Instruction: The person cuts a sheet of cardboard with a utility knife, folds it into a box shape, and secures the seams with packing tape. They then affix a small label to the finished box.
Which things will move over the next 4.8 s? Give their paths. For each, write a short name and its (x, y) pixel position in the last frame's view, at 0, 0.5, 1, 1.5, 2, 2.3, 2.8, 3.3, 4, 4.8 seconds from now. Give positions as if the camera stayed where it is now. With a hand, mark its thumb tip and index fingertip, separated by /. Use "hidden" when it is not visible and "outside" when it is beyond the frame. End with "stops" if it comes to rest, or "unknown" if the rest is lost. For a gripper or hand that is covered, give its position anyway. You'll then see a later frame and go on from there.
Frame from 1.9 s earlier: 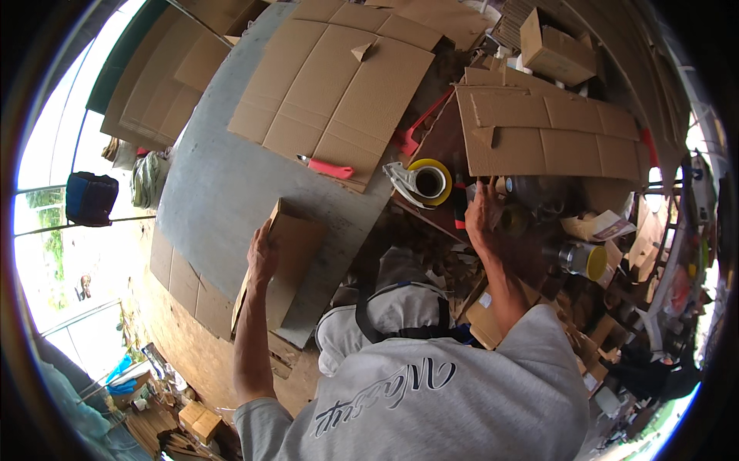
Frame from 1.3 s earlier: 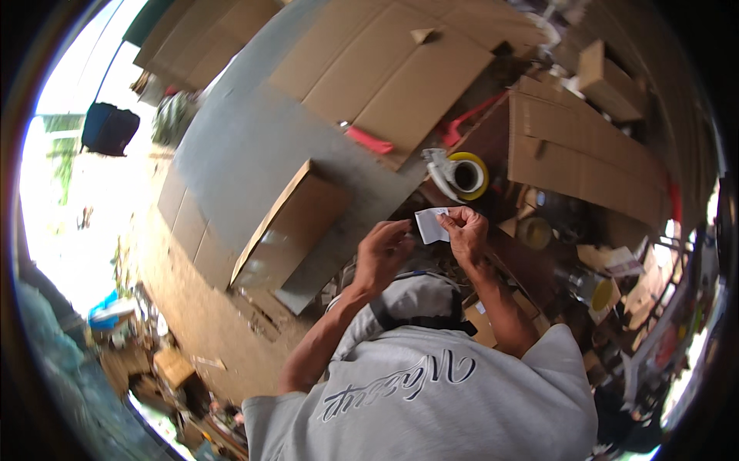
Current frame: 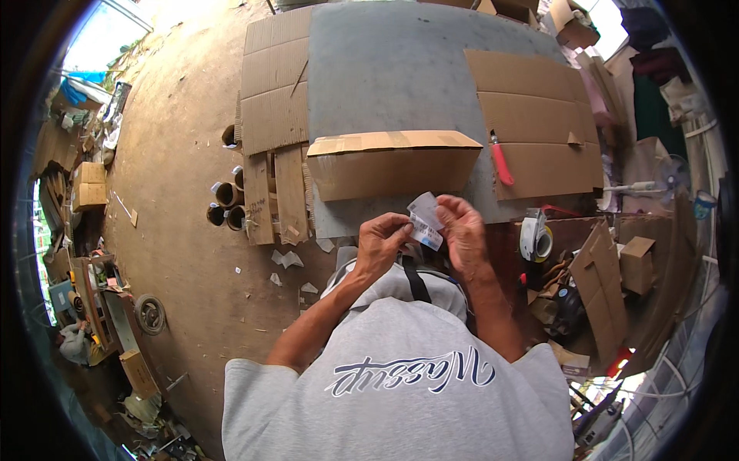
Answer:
white printed label: (425, 220) (431, 205) (430, 202) (426, 207) (426, 209) (425, 212) (404, 223) (407, 219) (414, 209) (412, 227)
left hand: (410, 226)/(412, 224) (410, 225)/(409, 227) (414, 232)/(417, 235) (410, 235)/(411, 236) (410, 236)/(412, 237) (409, 238)/(412, 238) (407, 232)/(409, 236) (408, 235)/(410, 240) (373, 225)/(374, 226) (402, 239)/(412, 213)
right hand: (438, 206)/(441, 196) (436, 191)/(439, 194) (436, 183)/(442, 190) (429, 187)/(435, 195) (428, 190)/(436, 197) (424, 196)/(431, 201) (421, 220)/(423, 213) (409, 235)/(410, 233) (443, 205)/(433, 207) (430, 216)/(419, 221)

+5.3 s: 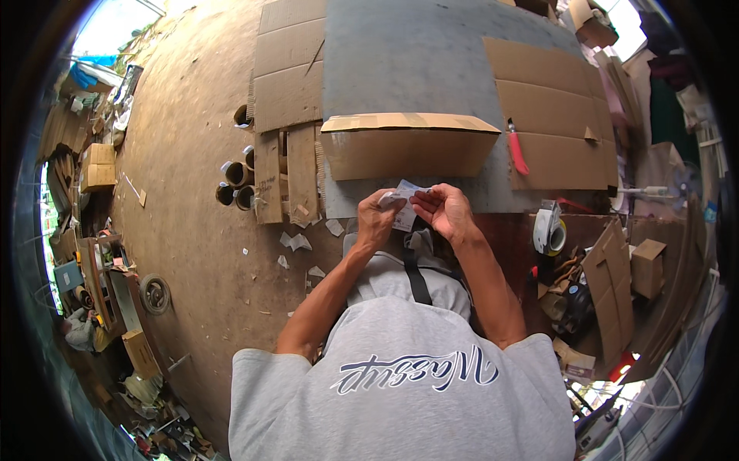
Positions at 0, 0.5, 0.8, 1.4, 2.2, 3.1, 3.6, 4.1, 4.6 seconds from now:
white printed label: (404, 203) (383, 164) (381, 159) (380, 157) (378, 159) (376, 161) (385, 151) (390, 143) (392, 167)
white label backing paper: hidden hidden hidden hidden hidden hidden (352, 233) (385, 226) hidden
left hand: (403, 200)/(402, 193) (382, 158)/(384, 165) (382, 155)/(382, 160) (380, 154)/(382, 163) (381, 175)/(385, 187) (381, 176)/(378, 186) (353, 239)/(345, 244) (380, 142)/(386, 116) (396, 128)/(392, 117)
right hand: (435, 187)/(427, 190) (408, 146)/(404, 149) (407, 144)/(405, 151) (393, 147)/(397, 122) (398, 143)/(392, 127) (388, 161)/(377, 157) (380, 180)/(372, 177) (372, 172)/(371, 173) (387, 179)/(389, 180)

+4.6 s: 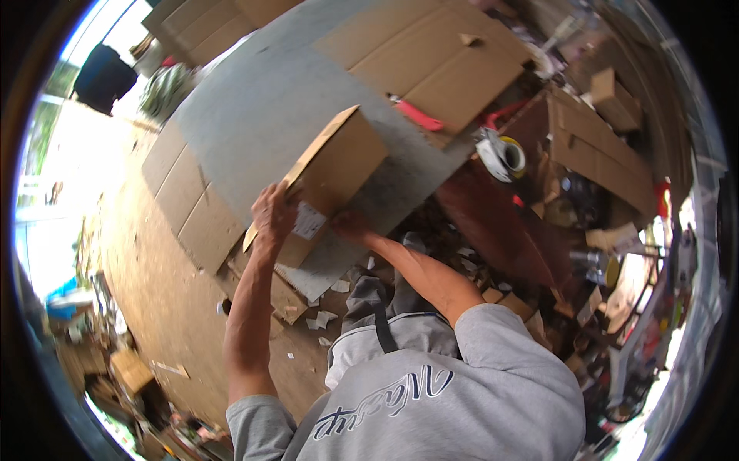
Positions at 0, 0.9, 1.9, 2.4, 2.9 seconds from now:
taped cardboard box: (321, 184) (341, 191) (319, 200) stops
red and black handled scissors: (518, 202) hidden (380, 174) (383, 175) (392, 172)
left hand: (299, 193)/(289, 187) (337, 195)/(344, 170) (366, 177)/(360, 172) stops
right hand: (336, 229)/(338, 228) (510, 197)/(524, 202) (382, 188)/(390, 189) (383, 187)/(393, 189) (390, 186)/(399, 190)

